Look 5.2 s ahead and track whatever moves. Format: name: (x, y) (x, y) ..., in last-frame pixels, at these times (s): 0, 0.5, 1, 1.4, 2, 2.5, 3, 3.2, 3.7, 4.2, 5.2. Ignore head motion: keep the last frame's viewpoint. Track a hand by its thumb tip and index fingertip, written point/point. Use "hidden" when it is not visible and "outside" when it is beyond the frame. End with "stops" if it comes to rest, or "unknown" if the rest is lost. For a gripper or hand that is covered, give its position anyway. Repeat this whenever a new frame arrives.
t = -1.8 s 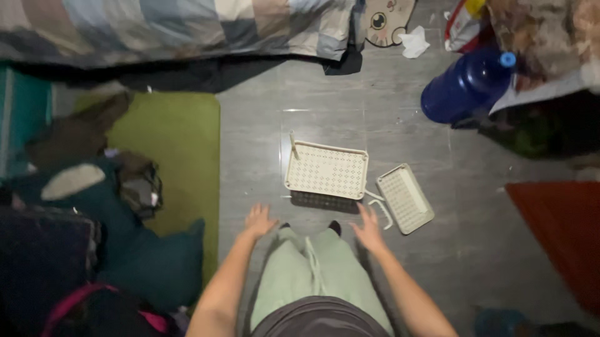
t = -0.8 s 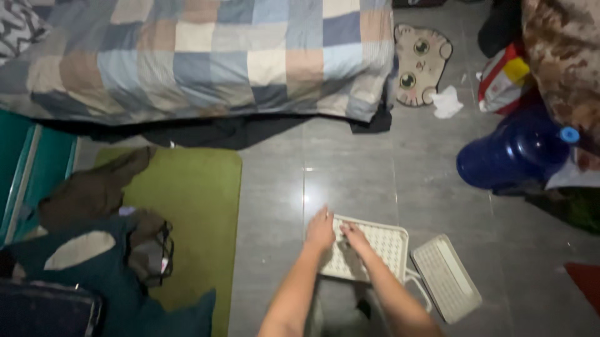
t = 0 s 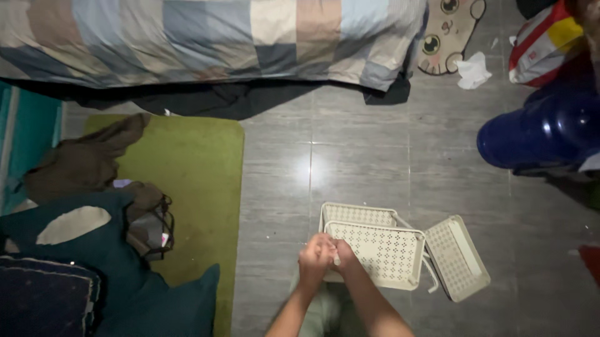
cream two-tier plastic basket cart: (371, 245) (353, 225) (354, 211) (344, 204) (354, 208) (351, 210) (360, 223) (348, 224) (346, 229) (341, 224) (341, 224)
white plastic rod: (333, 251) (345, 262) (351, 272) (359, 267) (355, 279) (350, 249) (360, 277) (348, 263) (366, 222) (370, 209) (364, 204)
left hand: (325, 243)/(328, 239) (334, 226)/(319, 226) (334, 234)/(328, 233) (329, 233)/(326, 226) (336, 227)/(333, 222) (346, 217)/(340, 210) (346, 217)/(340, 214) (340, 212)/(335, 211) (318, 216)/(308, 214) (345, 186)/(354, 181) (352, 185)/(348, 179)
right hand: (322, 238)/(319, 244) (341, 252)/(344, 259) (345, 269)/(343, 270) (358, 262)/(347, 267) (341, 257)/(338, 266) (348, 258)/(355, 253) (346, 248)/(341, 255) (353, 273)/(354, 263) (368, 229)/(366, 223) (373, 203)/(361, 198) (375, 224)/(374, 214)

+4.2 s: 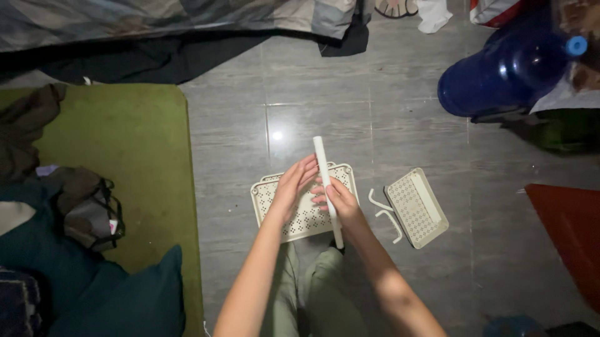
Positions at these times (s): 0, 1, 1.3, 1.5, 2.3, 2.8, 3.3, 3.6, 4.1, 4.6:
white plastic rod: (329, 192) (326, 188) (376, 190) (416, 201) (466, 245) (432, 234) (420, 232) (412, 232) (404, 232) (418, 216)
left hand: (300, 167)/(311, 159) (306, 167)/(302, 158) (350, 172)/(321, 145) (391, 194)/(415, 165) (444, 225)/(450, 225) (410, 215)/(417, 216) (397, 213)/(403, 215) (391, 214)/(397, 215) (384, 218)/(389, 216) (376, 234)/(386, 220)
right hand: (330, 186)/(318, 179) (335, 207)/(334, 195) (384, 208)/(384, 197) (425, 221)/(426, 210) (450, 258)/(455, 251) (422, 252)/(426, 246) (410, 248)/(413, 244) (403, 248)/(407, 244) (397, 249)/(403, 243) (392, 261)/(402, 251)

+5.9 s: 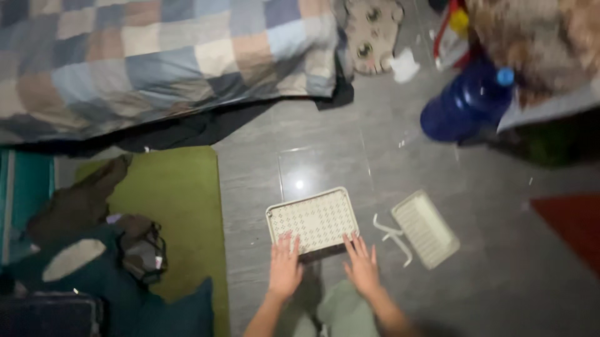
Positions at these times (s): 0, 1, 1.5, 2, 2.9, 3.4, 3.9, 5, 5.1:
cream two-tier plastic basket cart: (312, 223) (312, 223) (312, 223) (312, 223) (312, 223) (315, 226) (316, 223) (326, 212) (316, 215)
left hand: (302, 264)/(297, 234) (258, 296)/(248, 271) (275, 307)/(272, 302) (272, 287)/(270, 284) (271, 291)/(270, 290) (279, 260)/(279, 260) (273, 233)/(271, 233) (303, 226)/(298, 225) (303, 226)/(298, 226)
right hand: (345, 263)/(347, 234) (332, 303)/(328, 274) (335, 303)/(338, 292) (347, 297)/(346, 300) (351, 278)/(357, 279) (324, 254)/(327, 252) (307, 242)/(311, 239) (325, 244)/(323, 226) (318, 242)/(319, 222)

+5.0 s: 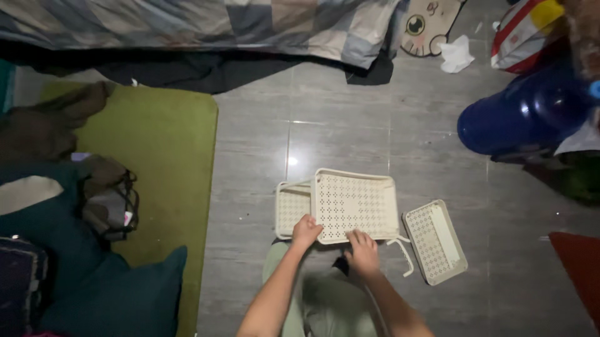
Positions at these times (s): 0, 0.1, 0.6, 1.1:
cream two-tier plastic basket cart: (339, 208) (329, 212) (302, 212) (342, 237)
left hand: (321, 226)/(314, 222) (322, 227)/(315, 224) (312, 218)/(302, 214) (309, 234)/(309, 230)
right hand: (344, 253)/(347, 231) (341, 252)/(347, 228) (321, 260)/(320, 251) (343, 245)/(344, 235)

